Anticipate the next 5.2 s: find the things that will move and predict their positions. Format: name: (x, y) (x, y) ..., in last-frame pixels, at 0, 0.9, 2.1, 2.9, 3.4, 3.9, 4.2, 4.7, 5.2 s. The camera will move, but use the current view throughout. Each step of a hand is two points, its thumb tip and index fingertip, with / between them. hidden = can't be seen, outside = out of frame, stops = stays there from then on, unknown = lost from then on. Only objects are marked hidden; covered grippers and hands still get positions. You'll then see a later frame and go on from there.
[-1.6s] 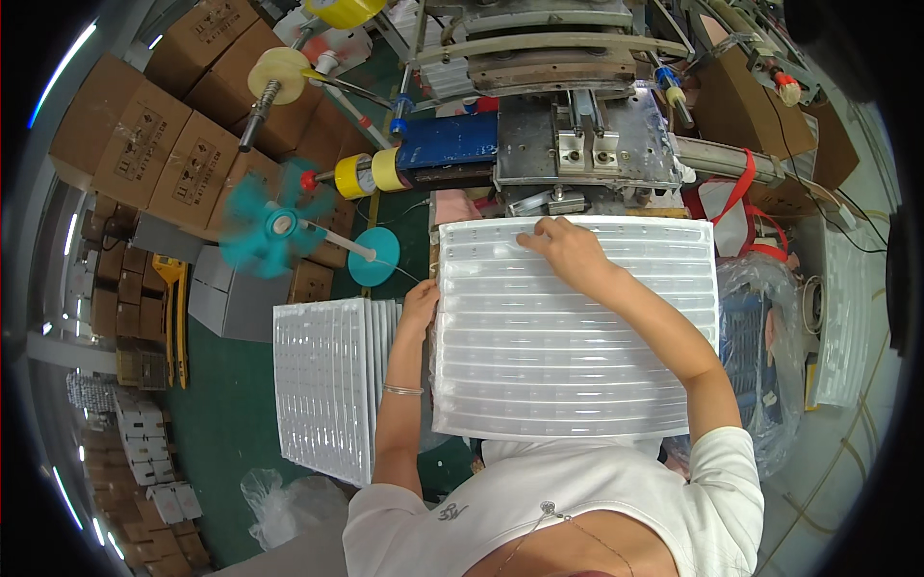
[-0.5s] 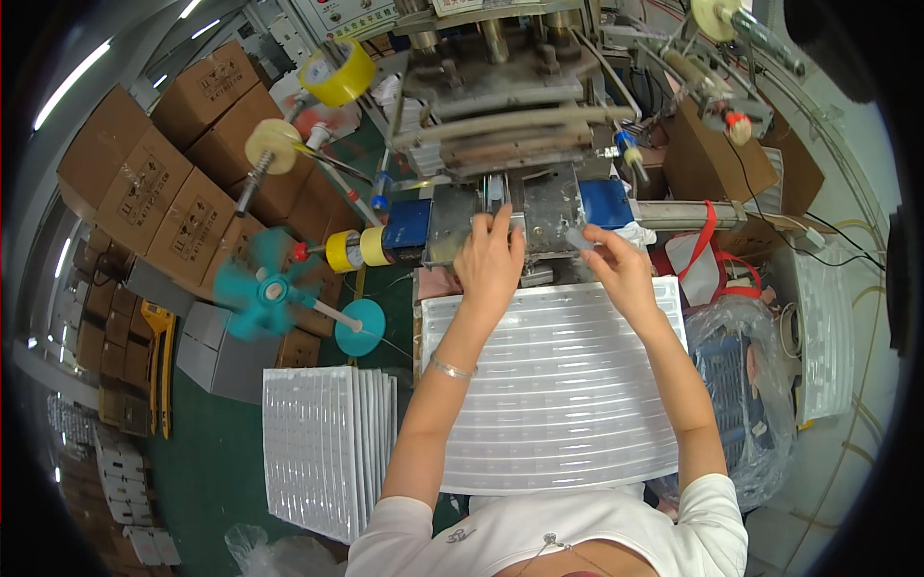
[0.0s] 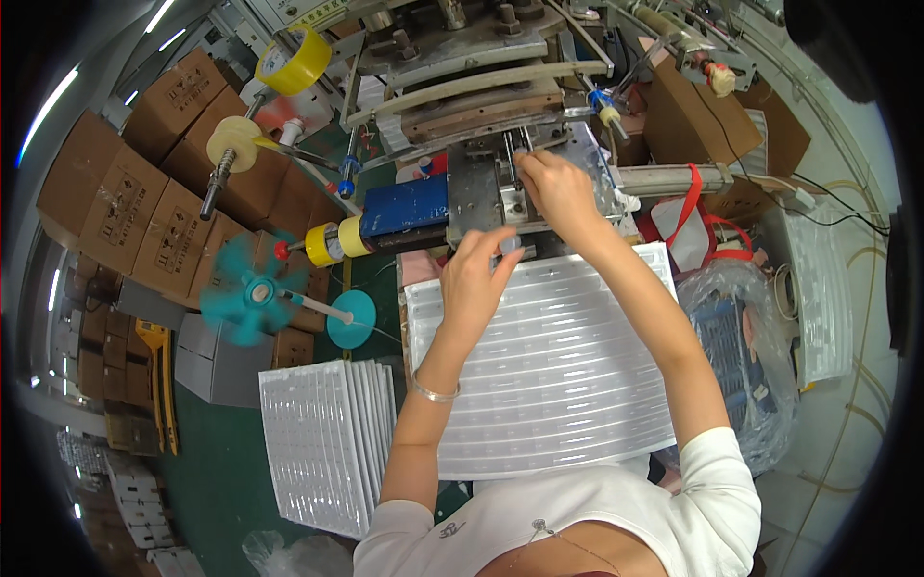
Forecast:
small translucent plastic tube: (508, 245) (490, 284) hidden hidden hidden hidden hidden hidden hidden
small translucent plastic tube: (521, 157) hidden (501, 195) (469, 271) (472, 306) hidden hidden hidden hidden
small translucent plastic tube: hidden (520, 286) (518, 166) hidden hidden (469, 165) (501, 155) (505, 271) (535, 284)
small translucent plastic tube: hidden hidden hidden (522, 292) (541, 283) (560, 234) (548, 174) (519, 158) hidden
left hand: (515, 253)/(507, 234) (491, 306)/(486, 289) (509, 207)/(497, 188) (475, 277)/(466, 261) (467, 291)/(469, 278) (486, 234)/(482, 211) (521, 184)/(508, 169) (516, 286)/(510, 267) (531, 298)/(533, 287)
right hand: (526, 172)/(523, 158) (528, 295)/(516, 279) (530, 183)/(528, 166) (542, 296)/(526, 288) (550, 293)/(538, 282) (569, 246)/(562, 231) (554, 192)/(554, 174) (535, 178)/(535, 155) (575, 291)/(568, 284)

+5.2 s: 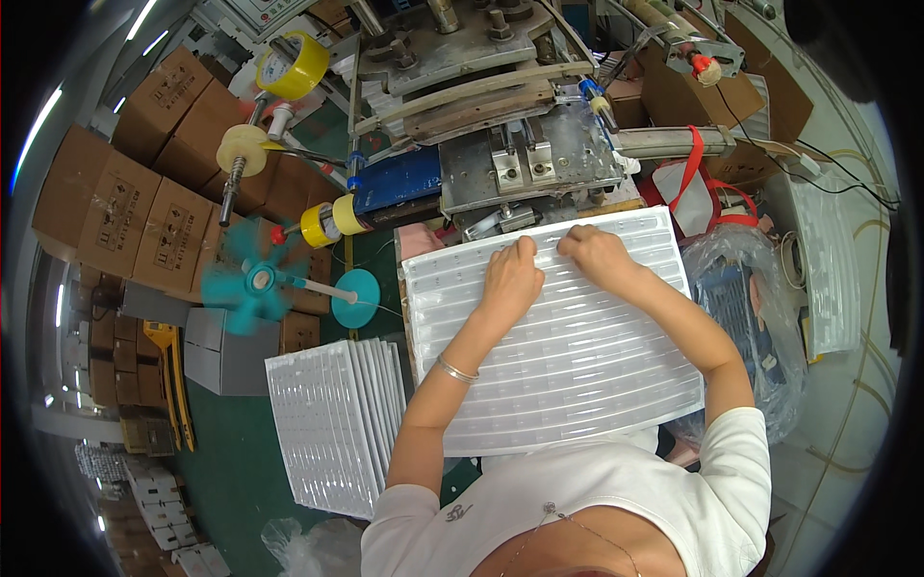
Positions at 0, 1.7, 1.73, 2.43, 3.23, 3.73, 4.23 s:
small translucent plastic tube: (564, 251) (513, 118) (512, 119) (492, 121) (469, 123) (555, 294) (557, 526)
small translucent plastic tube: hidden hidden hidden (593, 243) (544, 169) (496, 126) (385, 232)
left hand: (530, 266)/(531, 255) (558, 238)/(546, 235) (562, 243)/(550, 238) (543, 258)/(541, 245) (496, 139)/(484, 121) (554, 298)/(565, 279) (493, 574)/outside
right hand: (575, 257)/(567, 250) (522, 132)/(524, 122) (530, 137)/(531, 127) (596, 248)/(592, 237) (560, 174)/(555, 154) (516, 128)/(513, 111) (615, 250)/(599, 243)

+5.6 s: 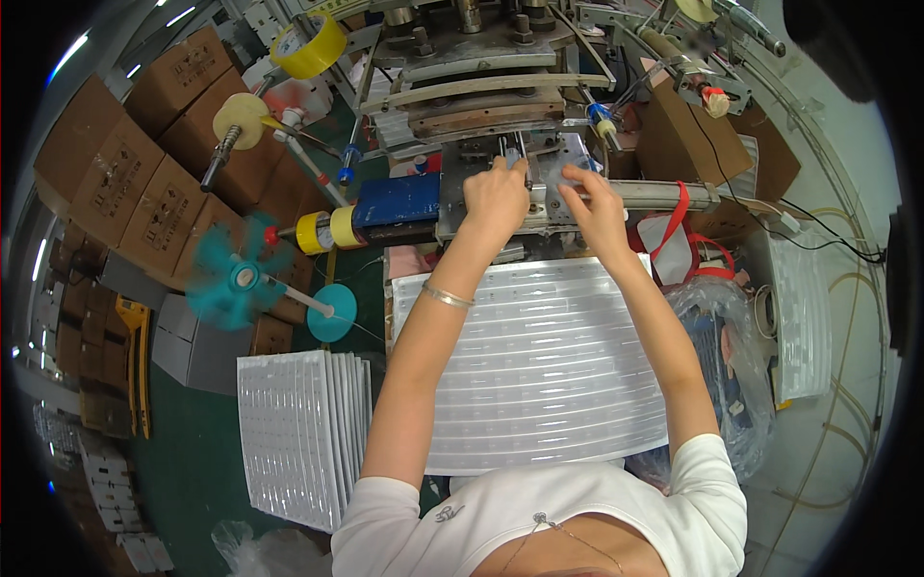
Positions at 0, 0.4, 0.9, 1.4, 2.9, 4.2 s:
small translucent plastic tube: (513, 156) (536, 269) (573, 281) hidden hidden hidden
small translucent plastic tube: (556, 176) (522, 157) hidden hidden (520, 265) hidden
small translucent plastic tube: hidden hidden (620, 279) (653, 250) (522, 158) (522, 158)
left hand: (513, 194)/(521, 167) (544, 276)/(538, 253) (566, 295)/(578, 278) (574, 297)/(586, 280) (525, 256)/(525, 250) (509, 230)/(498, 211)
right hand: (562, 190)/(564, 173) (527, 166)/(527, 151) (623, 288)/(609, 282) (648, 260)/(654, 242) (557, 185)/(559, 164) (600, 230)/(594, 209)

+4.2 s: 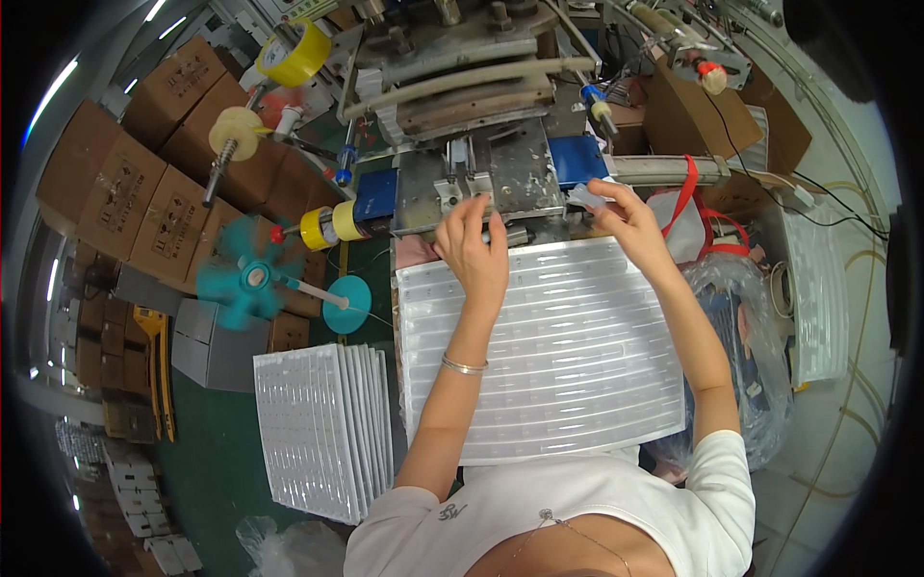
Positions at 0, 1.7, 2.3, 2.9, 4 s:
small translucent plastic tube: (459, 153) (546, 353) hidden hidden hidden
small translucent plastic tube: (585, 198) (502, 158) (502, 158) (404, 250) (379, 313)
small translucent plastic tube: hidden hidden (532, 245) (513, 144) hidden
left hand: (500, 218)/(487, 198) (556, 354)/(555, 336) (477, 213)/(459, 184) (407, 251)/(404, 242) (386, 312)/(385, 299)
right hand: (596, 211)/(589, 189) (487, 278)/(467, 264) (523, 254)/(525, 232) (511, 151)/(513, 142) (440, 304)/(434, 292)

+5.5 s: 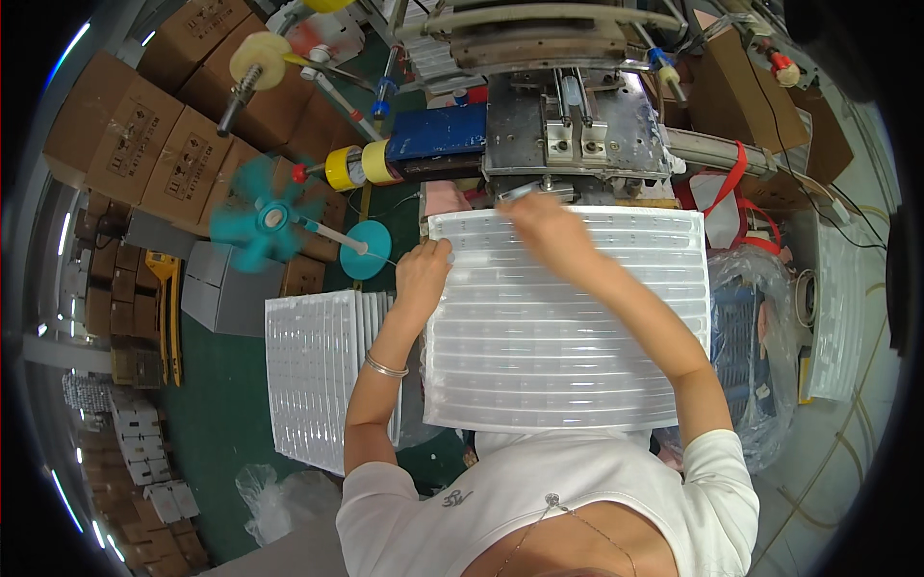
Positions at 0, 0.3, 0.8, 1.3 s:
small translucent plastic tube: hidden (501, 258) (567, 206) (602, 161)
left hand: (446, 267)/(446, 248) (446, 270)/(444, 251) (469, 267)/(472, 251) (533, 151)/(525, 128)
right hand: (527, 223)/(509, 203) (513, 268)/(501, 262) (563, 211)/(566, 197) (606, 177)/(605, 151)

